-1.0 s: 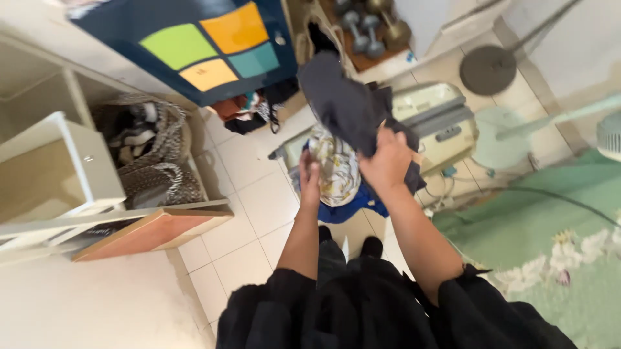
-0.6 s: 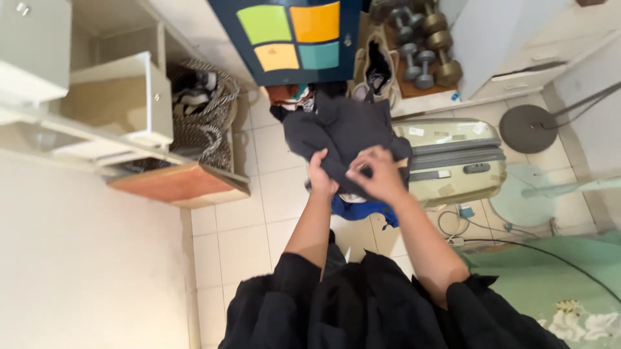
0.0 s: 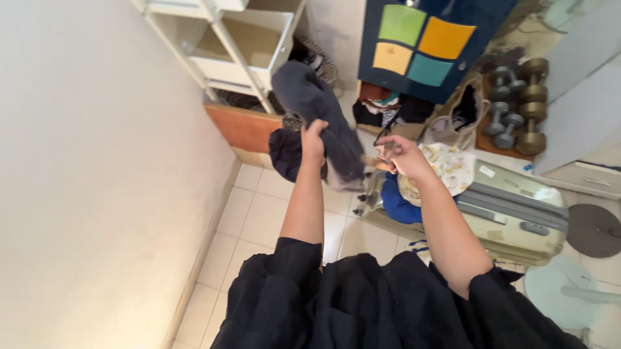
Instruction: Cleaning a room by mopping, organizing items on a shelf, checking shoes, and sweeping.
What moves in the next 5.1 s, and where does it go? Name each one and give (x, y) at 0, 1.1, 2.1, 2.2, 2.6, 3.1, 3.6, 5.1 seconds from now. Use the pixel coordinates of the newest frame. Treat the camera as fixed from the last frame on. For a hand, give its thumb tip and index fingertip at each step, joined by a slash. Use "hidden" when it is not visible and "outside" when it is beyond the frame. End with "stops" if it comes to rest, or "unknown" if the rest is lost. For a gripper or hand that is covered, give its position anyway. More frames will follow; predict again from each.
dark gray buttoned trousers: (315, 124) (324, 156) (227, 183) (224, 182) (212, 204) (200, 221) (250, 222) (215, 199)
small tan strip: (376, 163) (419, 195) stops
left hand: (322, 122)/(319, 114) (288, 161)/(289, 141) (186, 181)/(231, 174) (202, 185)/(235, 176) (177, 209)/(164, 195) (123, 207)/(121, 193) (181, 219)/(188, 216) (174, 233)/(158, 228)
right hand: (385, 155)/(378, 144) (360, 169)/(348, 187) (198, 173)/(184, 134) (208, 175)/(192, 139) (223, 171)/(215, 142) (211, 179)/(208, 169) (271, 160)/(278, 161) (272, 183)/(272, 172)

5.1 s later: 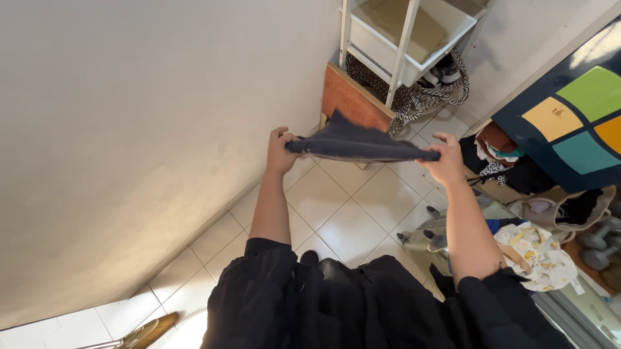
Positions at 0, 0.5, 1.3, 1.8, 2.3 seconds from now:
dark gray buttoned trousers: (359, 145) (370, 191) (389, 189) (371, 195) (498, 203)
left hand: (305, 154)/(297, 142) (321, 168)/(320, 157) (337, 138)/(330, 130) (383, 120)/(370, 111) (472, 181)/(482, 189)
right hand: (417, 161)/(425, 152) (418, 190)/(415, 171) (450, 168)/(468, 162) (387, 191)/(387, 181) (496, 229)/(509, 204)

